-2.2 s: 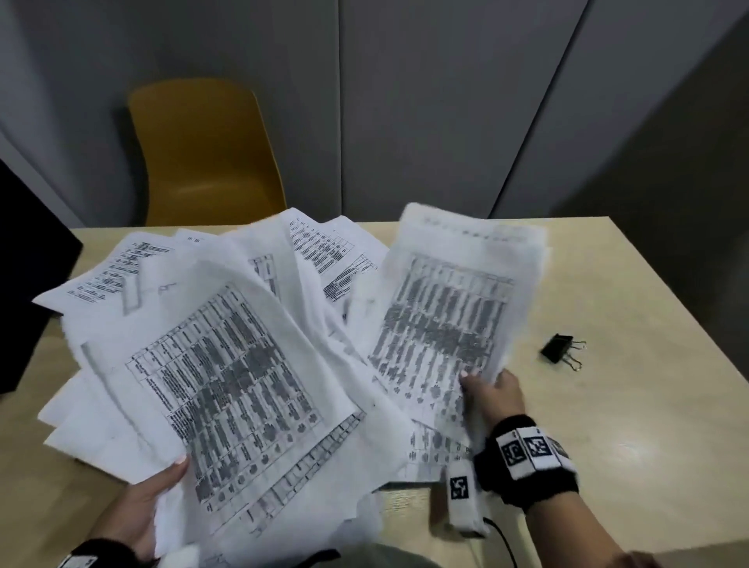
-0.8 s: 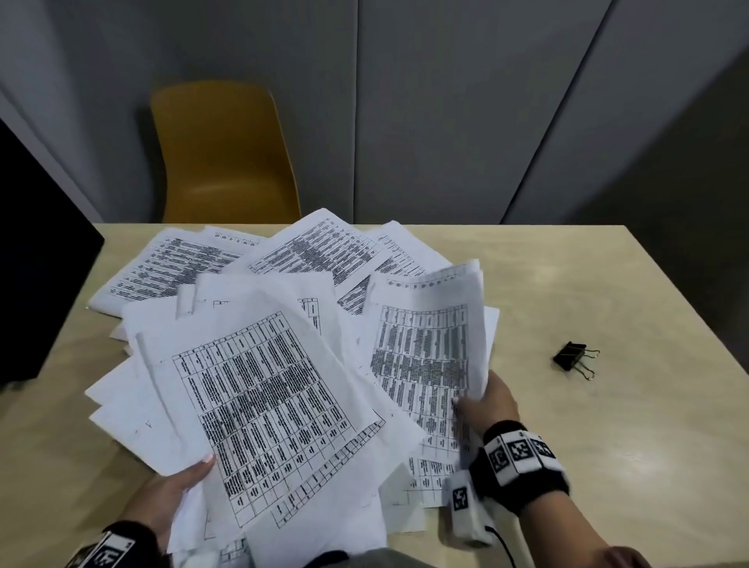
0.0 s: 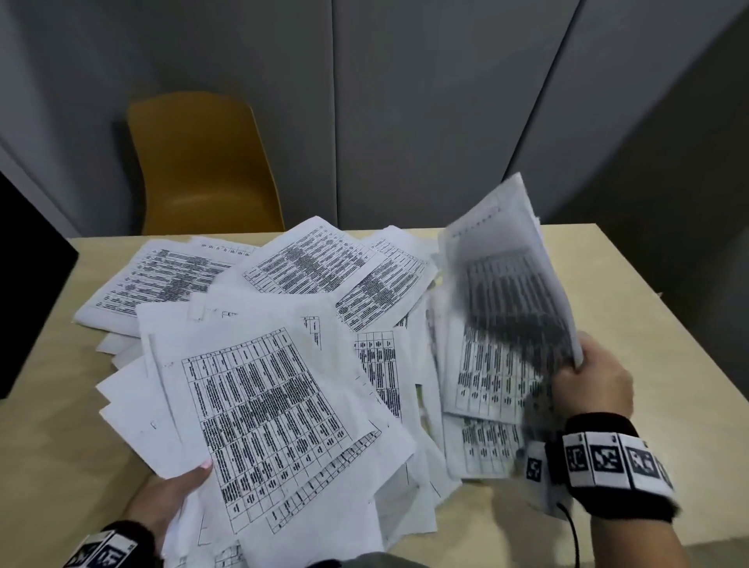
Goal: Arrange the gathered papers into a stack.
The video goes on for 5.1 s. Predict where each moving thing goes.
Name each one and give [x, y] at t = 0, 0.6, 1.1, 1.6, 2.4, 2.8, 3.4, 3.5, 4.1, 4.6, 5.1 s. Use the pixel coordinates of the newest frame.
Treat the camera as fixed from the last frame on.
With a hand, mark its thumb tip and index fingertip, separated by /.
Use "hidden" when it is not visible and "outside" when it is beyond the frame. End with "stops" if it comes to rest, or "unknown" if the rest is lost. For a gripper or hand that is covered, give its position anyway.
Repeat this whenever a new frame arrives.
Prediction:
stack of printed papers: [260, 422] [224, 430] [217, 447] [211, 412] [217, 406] [220, 413] [221, 418] [222, 417] [222, 419] [226, 421] [241, 421]
thin bunch of printed sheets: [506, 328] [369, 329] [290, 427] hidden hidden hidden hidden hidden hidden hidden hidden
small bunch of printed sheets: [389, 328] [389, 328] [389, 328] [372, 344] [382, 362] [368, 361] [373, 364] [370, 359] [381, 387] [391, 397] [442, 383]
left hand: [214, 461]/[209, 449] [218, 456]/[205, 447] [221, 464]/[216, 454] [156, 469]/[155, 452] [166, 458]/[162, 440] [168, 462]/[169, 446] [172, 467]/[174, 454] [171, 467]/[172, 452] [172, 461]/[176, 456] [176, 469]/[182, 457] [191, 463]/[193, 455]
right hand: [575, 367]/[558, 341] [420, 353]/[427, 332] [335, 416]/[344, 409] [392, 328]/[398, 314] [417, 380]/[417, 381] [377, 380]/[422, 326] [393, 366]/[406, 349] [395, 371]/[406, 352] [397, 401]/[409, 388] [401, 425]/[414, 410] [474, 413]/[476, 404]

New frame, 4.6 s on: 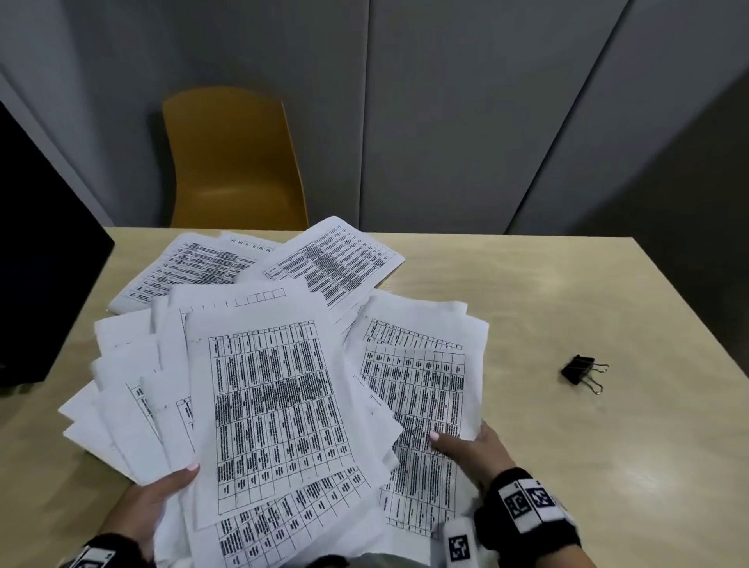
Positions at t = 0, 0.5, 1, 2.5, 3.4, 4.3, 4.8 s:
stack of printed papers: [252, 419] [266, 421] [288, 430] [335, 393] [446, 365] [462, 368] [455, 373]
small bunch of printed sheets: [419, 408] [473, 397] [521, 268] [396, 383] hidden hidden hidden
loose bunch of printed sheets: [255, 263] [255, 263] [255, 263] [255, 263] [238, 324] [238, 344] [249, 366]
left hand: [203, 464]/[207, 452] [218, 460]/[218, 451] [236, 462]/[232, 448] [269, 448]/[276, 430] [275, 337]/[253, 306] [307, 362]/[282, 344] [250, 379]/[202, 357]
right hand: [427, 437]/[441, 423] [504, 431]/[507, 422] [519, 345]/[528, 350] [407, 432]/[424, 437] [457, 415]/[468, 430] [464, 421]/[469, 438] [463, 426]/[466, 445]

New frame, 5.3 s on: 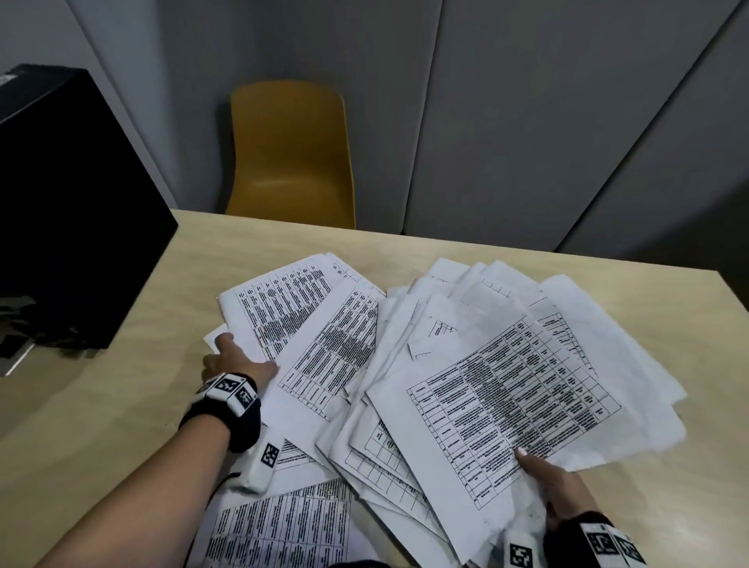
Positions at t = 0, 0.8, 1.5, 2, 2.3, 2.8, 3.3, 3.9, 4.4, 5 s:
stack of printed papers: [501, 401] [500, 403] [496, 405] [494, 406] [496, 408] [497, 410] [491, 410] [487, 410] [491, 409] [499, 404]
loose bunch of printed sheets: [304, 375] [304, 385] [303, 407] [295, 411] [295, 416] [305, 417] [313, 405] [325, 389] [262, 334] [333, 329]
left hand: [274, 369]/[230, 341] [281, 370]/[251, 317] [278, 371]/[236, 340] [234, 377]/[237, 370] [239, 383]/[212, 373] [282, 421]/[273, 405] [287, 424]/[284, 415] [308, 419]/[301, 410] [212, 371]/[199, 370] [272, 357]/[264, 349]
right hand: [511, 458]/[518, 482] [510, 455]/[516, 470] [509, 458]/[513, 480] [508, 457]/[510, 479] [509, 458]/[511, 478] [506, 458]/[507, 480] [504, 460]/[509, 479] [507, 450]/[508, 464] [506, 452]/[516, 472] [500, 460]/[506, 466]

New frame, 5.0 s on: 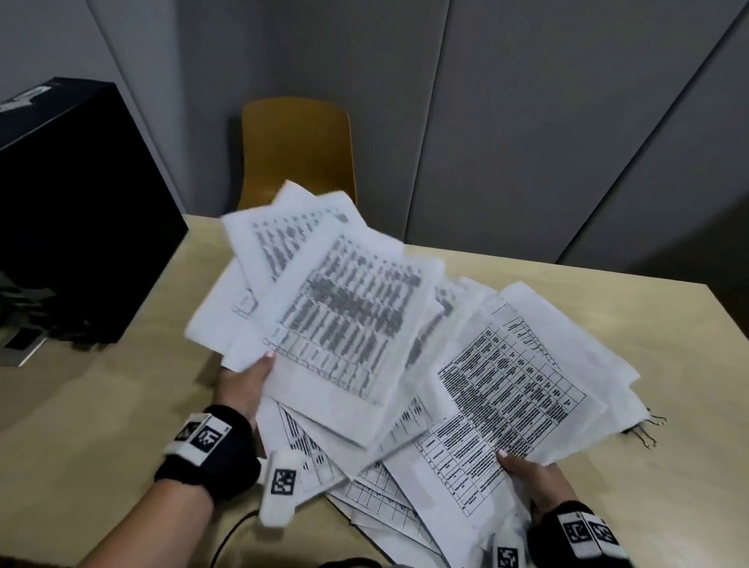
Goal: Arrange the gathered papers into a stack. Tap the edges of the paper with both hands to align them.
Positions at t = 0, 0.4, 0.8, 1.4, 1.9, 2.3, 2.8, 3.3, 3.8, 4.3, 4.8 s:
stack of printed papers: [491, 404] [488, 416] [448, 412] [447, 418] [446, 407] [434, 392] [401, 420] [439, 249] [429, 288] [430, 291] [411, 304]
loose bunch of printed sheets: [334, 322] [400, 402] hidden hidden hidden hidden hidden hidden hidden hidden hidden
left hand: [274, 351]/[267, 344] [321, 398]/[315, 392] [355, 412]/[347, 394] [330, 418]/[332, 419] [325, 384]/[320, 382] [350, 428]/[345, 397] [344, 437]/[343, 417] [327, 338]/[325, 322] [330, 355]/[318, 327] [334, 344]/[314, 307] [325, 347]/[308, 309]
right hand: [492, 457]/[498, 465] [498, 427]/[497, 458] [481, 451]/[493, 453] [491, 458]/[528, 466] [474, 451]/[501, 441] [467, 463]/[482, 443] [433, 458]/[461, 440] [481, 370]/[485, 358] [463, 389]/[481, 365] [473, 370]/[481, 348] [467, 376]/[490, 347]

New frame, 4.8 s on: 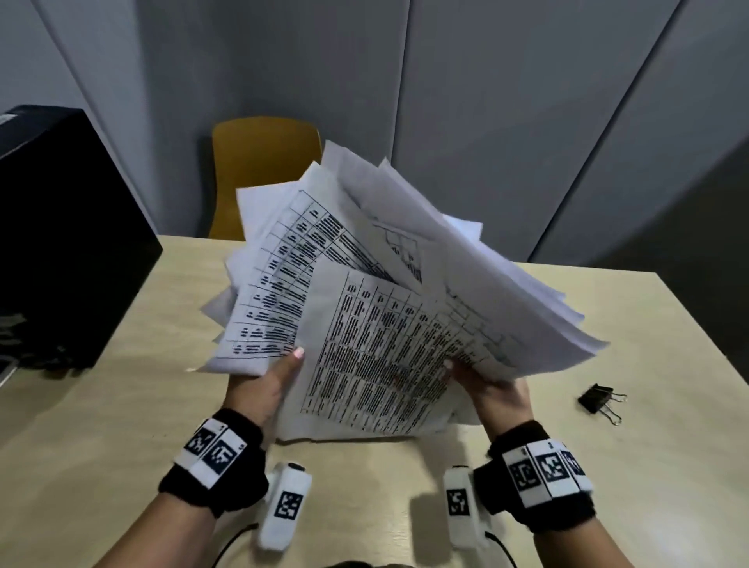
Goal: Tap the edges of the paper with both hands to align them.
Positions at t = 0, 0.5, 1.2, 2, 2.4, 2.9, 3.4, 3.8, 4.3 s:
stack of printed papers: [386, 305] [384, 289] [379, 325] [386, 333] [382, 322] [391, 348] [389, 308] [388, 324] [384, 339]
left hand: [307, 351]/[288, 316] [298, 332]/[284, 302] [319, 347]/[304, 318] [311, 358]/[305, 330] [315, 344]/[295, 311] [331, 371]/[316, 320] [319, 335]/[307, 313] [340, 359]/[325, 314] [330, 365]/[314, 313]
right hand: [442, 368]/[461, 339] [465, 357]/[481, 332] [445, 358]/[453, 340] [460, 364]/[474, 340] [462, 350]/[483, 306] [481, 356]/[484, 313] [461, 344]/[474, 314] [461, 346]/[499, 287] [467, 336]/[492, 295]

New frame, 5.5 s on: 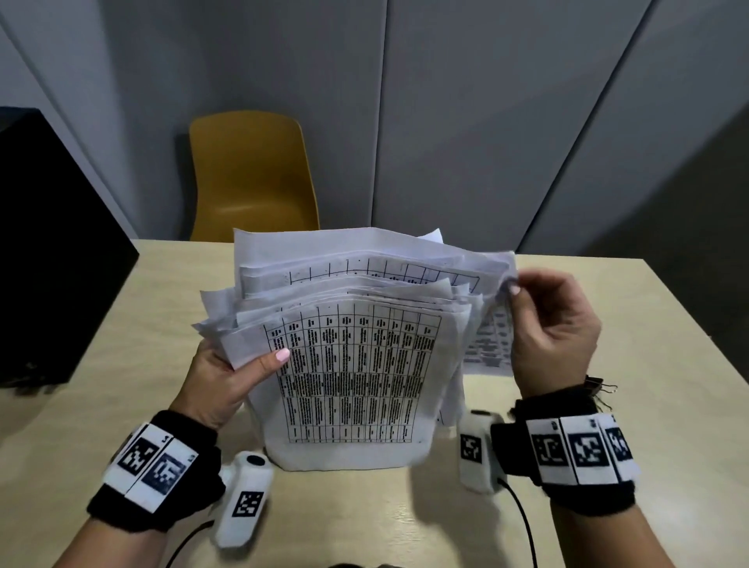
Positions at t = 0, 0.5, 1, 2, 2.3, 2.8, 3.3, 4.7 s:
stack of printed papers: [353, 351] [347, 373] [354, 364] [360, 365] [356, 365] [356, 371] [335, 383] [363, 334]
left hand: [292, 366]/[286, 324] [299, 376]/[299, 327] [290, 350]/[285, 320] [291, 350]/[285, 326] [277, 356]/[289, 337] [292, 362]/[296, 357] [294, 356]/[292, 343] [288, 325]/[292, 317]
right hand: [511, 285]/[518, 279] [354, 284]/[311, 280] [426, 375]/[482, 275] [486, 363]/[474, 339] [501, 336]/[494, 333] [444, 242]/[401, 225] [384, 207]/[339, 188] [437, 313]/[436, 290]

